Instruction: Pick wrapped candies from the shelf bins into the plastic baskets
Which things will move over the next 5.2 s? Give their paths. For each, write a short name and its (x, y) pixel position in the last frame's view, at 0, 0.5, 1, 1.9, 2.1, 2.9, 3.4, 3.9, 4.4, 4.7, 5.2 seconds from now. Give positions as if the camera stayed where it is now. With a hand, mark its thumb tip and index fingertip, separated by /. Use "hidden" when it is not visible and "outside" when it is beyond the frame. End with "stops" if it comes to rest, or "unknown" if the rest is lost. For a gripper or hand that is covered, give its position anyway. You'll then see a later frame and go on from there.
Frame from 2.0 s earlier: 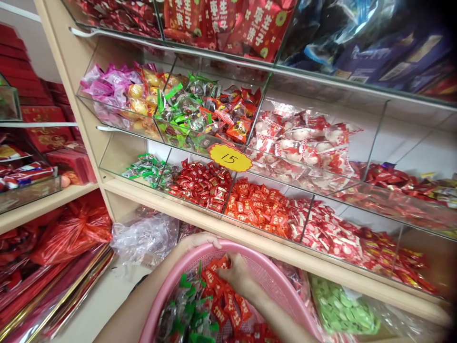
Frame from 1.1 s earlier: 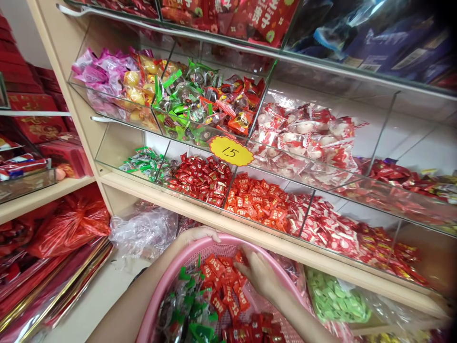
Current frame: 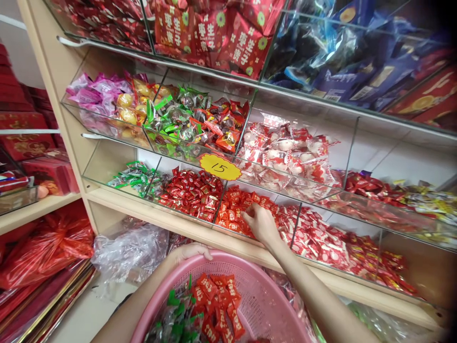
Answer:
pink plastic basket: (218, 313) (216, 307) (217, 306) (217, 305) (217, 305) (218, 307) (218, 307) (218, 325) (219, 328) stops
handful of orange-red wrapped candies: hidden hidden (228, 204) (228, 202) (228, 202) (271, 211) (261, 211) (261, 214) (202, 281) (221, 270) (216, 278)
right hand: (243, 212)/(246, 214) (236, 218)/(237, 210) (224, 209)/(227, 204) (220, 206)/(226, 207) (221, 206)/(225, 207) (267, 198)/(270, 200) (256, 218)/(263, 216) (250, 219)/(257, 218) (201, 289)/(203, 277) (212, 275)/(216, 273) (216, 282)/(214, 275)

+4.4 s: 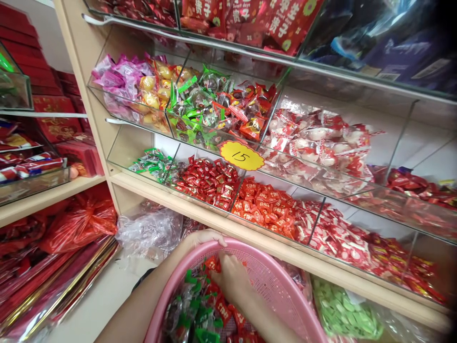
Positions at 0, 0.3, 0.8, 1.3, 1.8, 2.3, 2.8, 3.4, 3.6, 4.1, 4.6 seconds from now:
handful of orange-red wrapped candies: (216, 264) (236, 256) (230, 262) (228, 265) (245, 262) (246, 266) (241, 264) (253, 278) (256, 271) (244, 267) hidden
right hand: (216, 271)/(217, 260) (227, 259)/(230, 258) (230, 266)/(228, 259) (230, 271)/(225, 247) (238, 260)/(237, 253) (248, 270)/(242, 253) (241, 265)/(240, 267) (248, 268)/(246, 264) (253, 277)/(251, 261) (247, 268)/(249, 267) (265, 241)/(265, 248)

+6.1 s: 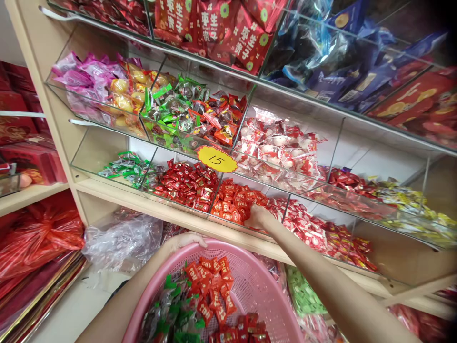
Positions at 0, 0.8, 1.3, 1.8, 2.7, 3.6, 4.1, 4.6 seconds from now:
handful of orange-red wrapped candies: (249, 212) (254, 213) (207, 257) (222, 258) (214, 264) (216, 269) (218, 264) hidden
right hand: (247, 224)/(251, 214) (247, 225)/(246, 215) (210, 268)/(207, 252) (223, 264)/(220, 249) (225, 264)/(216, 265) (220, 260)/(219, 267) (214, 264)/(215, 279) (238, 260)/(245, 275)

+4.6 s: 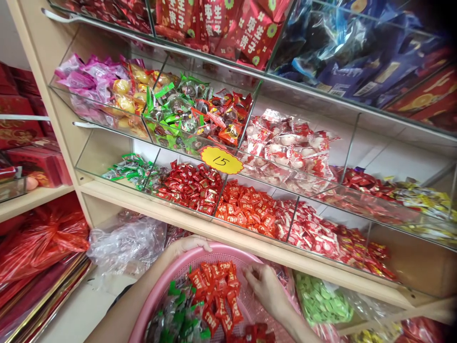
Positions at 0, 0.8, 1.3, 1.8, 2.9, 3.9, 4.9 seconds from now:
pink plastic basket: (216, 308) (217, 297) (218, 294) (218, 307) stops
handful of orange-red wrapped candies: hidden hidden (246, 208) (240, 213) (229, 268) (232, 263) (228, 268)
right hand: (244, 266)/(252, 282) (231, 221)/(228, 217) (237, 214)/(242, 215) (238, 223)/(238, 217) (227, 269)/(232, 267) (226, 262)/(230, 263) (225, 266)/(231, 263)

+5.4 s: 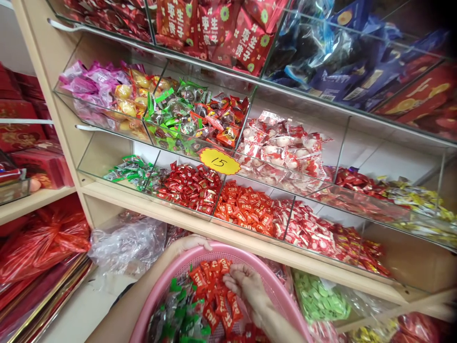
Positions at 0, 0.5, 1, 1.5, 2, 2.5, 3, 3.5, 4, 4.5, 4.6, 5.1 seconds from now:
pink plastic basket: (218, 307) (218, 308) (216, 304) (220, 296) (222, 285) (222, 271) (222, 273) (220, 284) (220, 297) (219, 308) stops
handful of orange-red wrapped candies: hidden hidden hidden hidden hidden hidden hidden (241, 210) (237, 209) (243, 210) (233, 226) (193, 270)
right hand: (230, 267)/(233, 268) (232, 264)/(233, 264) (230, 265)/(233, 273) (242, 209)/(243, 212) (240, 211)/(244, 217) (233, 220)/(239, 223) (244, 201)/(245, 209) (236, 210)/(240, 210) (237, 220)/(236, 210) (237, 215)/(237, 210) (228, 231)/(228, 226) (194, 278)/(193, 265)

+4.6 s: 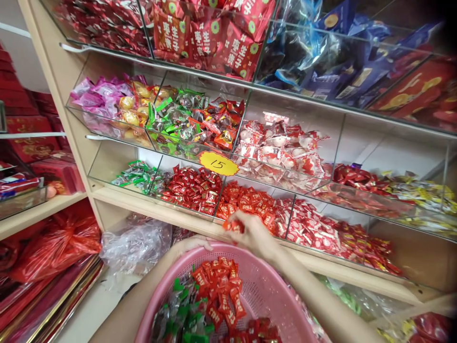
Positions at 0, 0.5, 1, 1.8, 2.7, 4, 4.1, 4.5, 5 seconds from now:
pink plastic basket: (224, 307) (224, 305) (225, 308) (225, 319) (222, 309) (223, 298) stops
handful of orange-red wrapped candies: (233, 226) (197, 269) (205, 269) hidden hidden hidden hidden hidden hidden
right hand: (229, 231)/(230, 226) (198, 277)/(197, 264) (206, 250)/(211, 250) (222, 290)/(227, 290) (252, 219)/(253, 219) (255, 222)/(251, 211) unknown

